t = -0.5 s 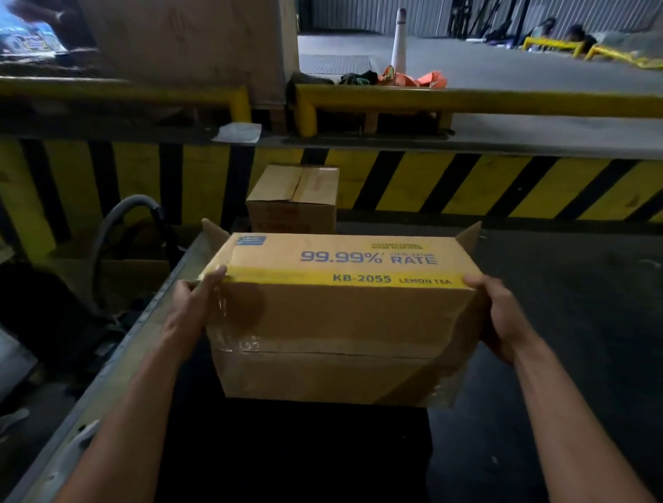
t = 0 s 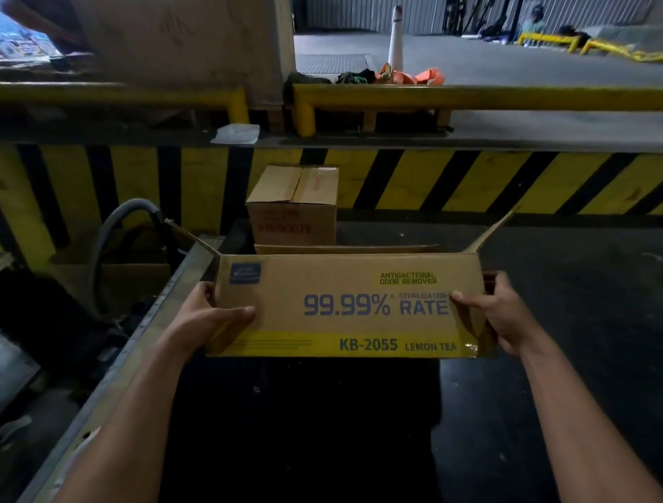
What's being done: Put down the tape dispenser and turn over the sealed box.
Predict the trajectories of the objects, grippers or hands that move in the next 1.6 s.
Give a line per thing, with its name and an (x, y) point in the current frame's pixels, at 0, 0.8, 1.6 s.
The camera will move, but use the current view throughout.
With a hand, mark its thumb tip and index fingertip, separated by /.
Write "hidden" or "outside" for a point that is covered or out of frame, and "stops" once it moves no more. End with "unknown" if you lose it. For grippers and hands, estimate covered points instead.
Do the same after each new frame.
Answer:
cardboard box with yellow stripe and blue print: (344, 301) (341, 323) (343, 331)
left hand: (259, 313)/(230, 292) (261, 348)/(229, 296) (263, 381)/(251, 332)
right hand: (453, 294)/(470, 278) (441, 351)/(447, 305) (441, 385)/(436, 336)

